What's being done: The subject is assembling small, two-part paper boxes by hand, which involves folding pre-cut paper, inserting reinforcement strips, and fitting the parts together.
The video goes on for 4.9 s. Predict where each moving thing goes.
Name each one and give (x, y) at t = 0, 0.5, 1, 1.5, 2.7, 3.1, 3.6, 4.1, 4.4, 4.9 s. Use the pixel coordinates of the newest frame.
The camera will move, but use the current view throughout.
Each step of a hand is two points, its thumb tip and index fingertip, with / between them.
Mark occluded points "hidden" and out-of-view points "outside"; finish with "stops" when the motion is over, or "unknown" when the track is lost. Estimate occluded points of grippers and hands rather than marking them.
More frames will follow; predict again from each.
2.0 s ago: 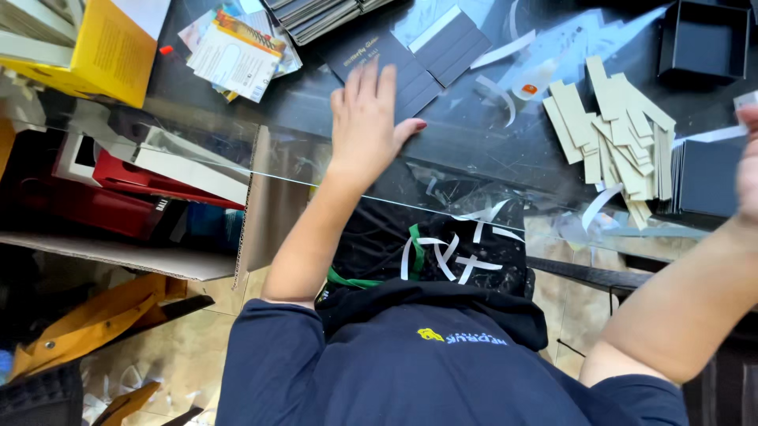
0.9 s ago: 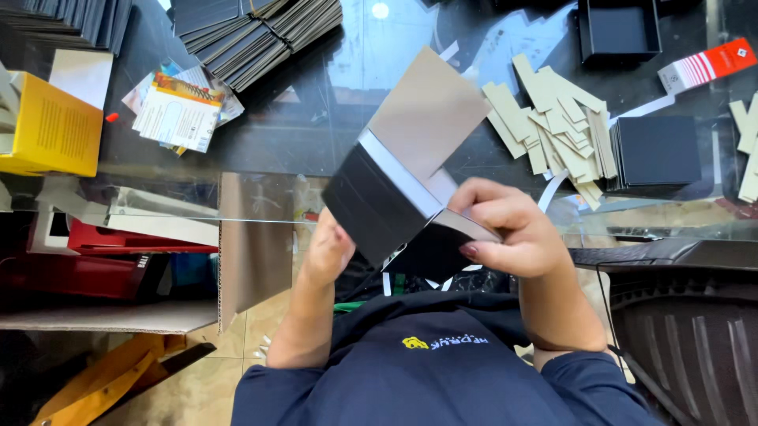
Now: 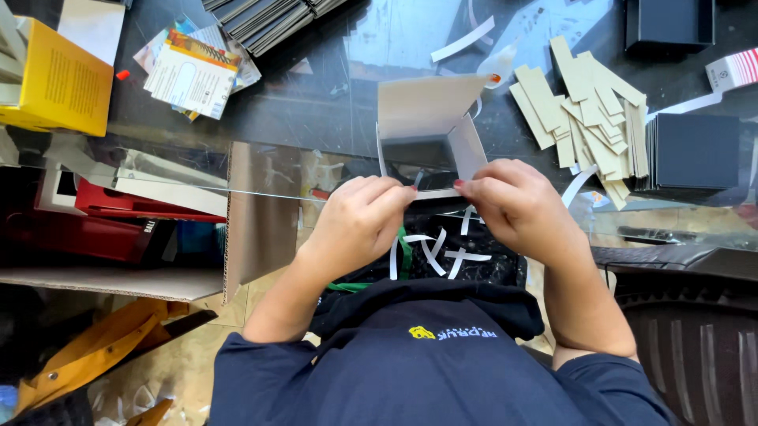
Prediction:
black paper box with gold lettering and white interior: (431, 144) (417, 158) (432, 147) (450, 162) (415, 130) (419, 129) (417, 183) (453, 165) (446, 156) (448, 156)
left hand: (405, 204)/(412, 201) (427, 238)/(434, 204) (404, 206)/(417, 198) (414, 222)/(430, 200) (393, 172)/(401, 159) (403, 176)/(402, 166) (439, 222)/(400, 153) (426, 209)/(440, 182) (428, 200)/(436, 174) (419, 199)/(444, 177)
right hand: (469, 192)/(460, 192) (432, 226)/(437, 222) (468, 183)/(453, 181) (433, 233)/(436, 198) (456, 178)/(450, 167) (443, 181)/(455, 176) (438, 207)/(440, 186) (461, 234)/(449, 217) (459, 209)/(459, 175) (453, 223)/(449, 192)

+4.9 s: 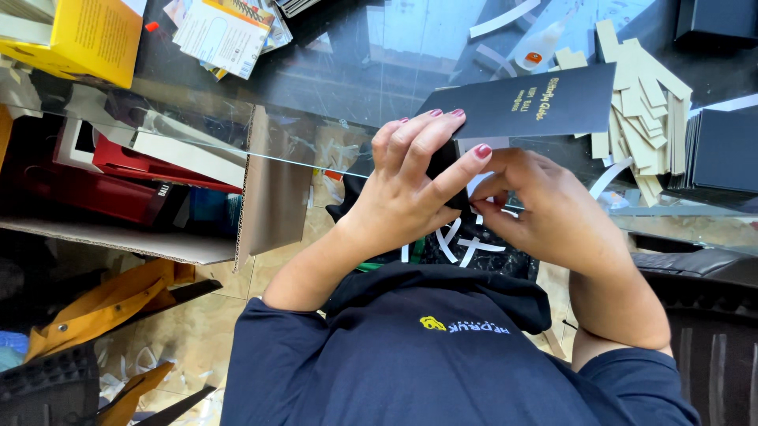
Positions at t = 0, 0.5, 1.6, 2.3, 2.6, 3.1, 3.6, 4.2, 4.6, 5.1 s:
black paper box with gold lettering and white interior: (486, 133) (483, 132) (494, 141) (483, 128) (457, 144) (455, 132) stops
left hand: (449, 177)/(482, 153) (454, 185)/(477, 148) (449, 184)/(489, 158) (450, 177)/(477, 144) (448, 188)/(425, 116) (474, 188)/(411, 93) (473, 191)/(417, 99) (468, 182)/(403, 103) (471, 179)/(403, 107) (468, 185)/(416, 111)
right hand: (482, 204)/(482, 171) (483, 203)/(484, 162) (491, 212)/(492, 207) (483, 198)/(485, 153) (597, 132)/(604, 122) (485, 186)/(491, 160) (497, 184)/(494, 183) (490, 177)/(514, 155) (488, 179)/(518, 142) (497, 177)/(507, 162)

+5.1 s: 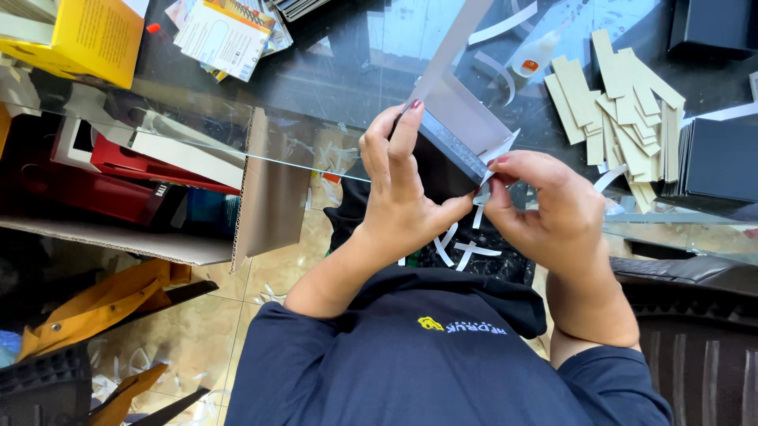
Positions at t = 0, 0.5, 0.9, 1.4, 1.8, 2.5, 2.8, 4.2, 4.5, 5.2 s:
black paper box with gold lettering and white interior: (456, 133) (435, 133) (496, 165) (470, 175) (462, 172) (466, 167) (416, 135) (471, 140) stops
white tape backing strip: (489, 172) (591, 138) (428, 72) stops
white tape backing strip: hidden hidden hidden (503, 175) (490, 175) (497, 171) (691, 124) hidden hidden hidden
left hand: (467, 185)/(417, 110) (438, 197)/(370, 86) (440, 210)/(414, 99) (447, 224)/(466, 224) (451, 229)/(468, 227) (456, 216)/(480, 209) (407, 187)/(437, 173) (438, 201)/(439, 144) (438, 209)/(441, 142) (444, 184)/(445, 144)
right hand: (496, 178)/(507, 162) (637, 135)/(641, 130) (512, 199)/(504, 203) (489, 206)/(482, 206) (488, 229)/(479, 216) (497, 211)/(494, 206) (688, 163)/(678, 154) (482, 232)/(491, 144) (505, 209)/(495, 146) (488, 177)/(498, 148)

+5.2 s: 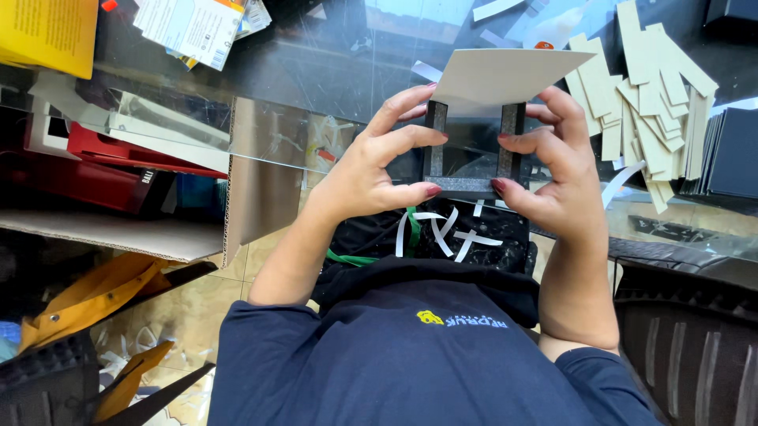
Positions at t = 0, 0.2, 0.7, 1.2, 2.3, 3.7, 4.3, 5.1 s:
black paper box with gold lettering and white interior: (477, 133) (476, 136) (482, 144) (478, 145) (469, 147) (471, 146) (469, 142) (517, 162)
left hand: (444, 188)/(446, 143) (445, 194)/(445, 144) (444, 196)/(445, 139) (447, 194)/(440, 131) (450, 204)/(433, 97) (457, 203)/(440, 102) (452, 200)/(438, 102) (473, 257)/(468, 174)
right hand: (493, 176)/(504, 144) (494, 174)/(506, 142) (497, 176)/(524, 152) (503, 166)/(506, 133) (514, 167)/(497, 149) (515, 184)/(491, 150) (486, 154)/(505, 82) (581, 148)/(536, 151)

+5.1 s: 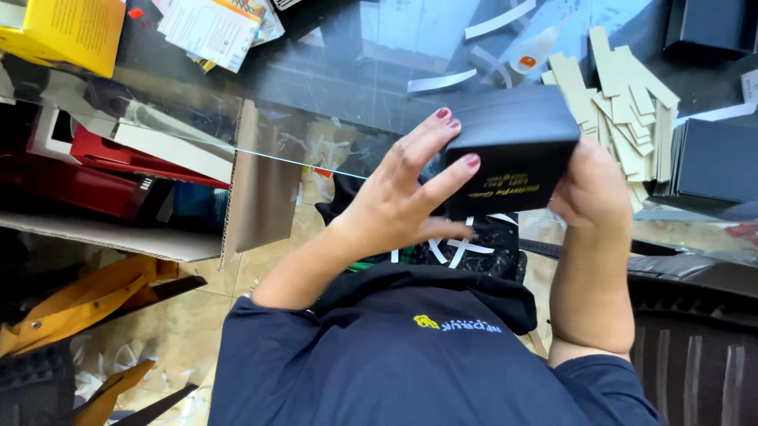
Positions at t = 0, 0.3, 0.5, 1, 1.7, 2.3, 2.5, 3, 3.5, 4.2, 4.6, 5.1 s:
black paper box with gold lettering and white interior: (509, 154) (474, 196) (475, 194) (468, 198) (471, 192) (474, 195) (470, 188) (469, 200) (464, 202) (468, 211) (469, 169) (473, 196)
left hand: (470, 243)/(466, 158) (442, 152)/(442, 104) (445, 146)/(456, 143) (441, 165)/(438, 152) (452, 144)/(466, 138) (448, 164)/(445, 157) (436, 163)/(433, 164) (449, 150)/(464, 146) (447, 150)/(455, 150) (450, 163)/(452, 159) (433, 154)/(419, 157) (458, 143)/(465, 141)
right hand: (565, 143)/(526, 148) (489, 188)/(506, 186) (488, 161)/(484, 145) (479, 162)/(477, 144) (489, 146)/(479, 144) (481, 157)/(481, 154) (495, 163)/(504, 137) (503, 149)/(490, 145) (500, 146)/(492, 147) (494, 170)/(495, 156) (506, 172)/(512, 129) (500, 141)/(490, 141)

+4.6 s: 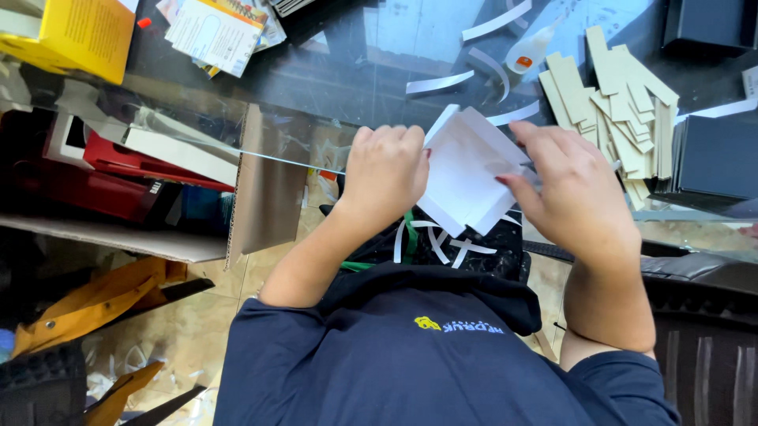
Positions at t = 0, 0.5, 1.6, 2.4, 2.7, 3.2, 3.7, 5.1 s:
black paper box with gold lettering and white interior: (467, 169) (471, 195) (431, 127) (417, 115) stops
white printed card with orange band: (217, 32) (217, 32) (217, 32) (211, 31) (214, 33) (217, 36) (223, 33) (545, 175)
left hand: (430, 154)/(416, 158) (454, 143)/(461, 141) (419, 197)/(434, 177) (239, 66)/(228, 50) (189, 52)/(193, 35) (254, 69)/(230, 58) (215, 64)/(223, 66) (508, 180)/(514, 177)
right hand: (502, 171)/(507, 128) (496, 141)/(486, 141) (618, 138)/(631, 119) (506, 158)/(509, 168) (508, 157)/(512, 168) (509, 158)/(511, 169) (509, 158)/(510, 169) (559, 181)/(565, 175)

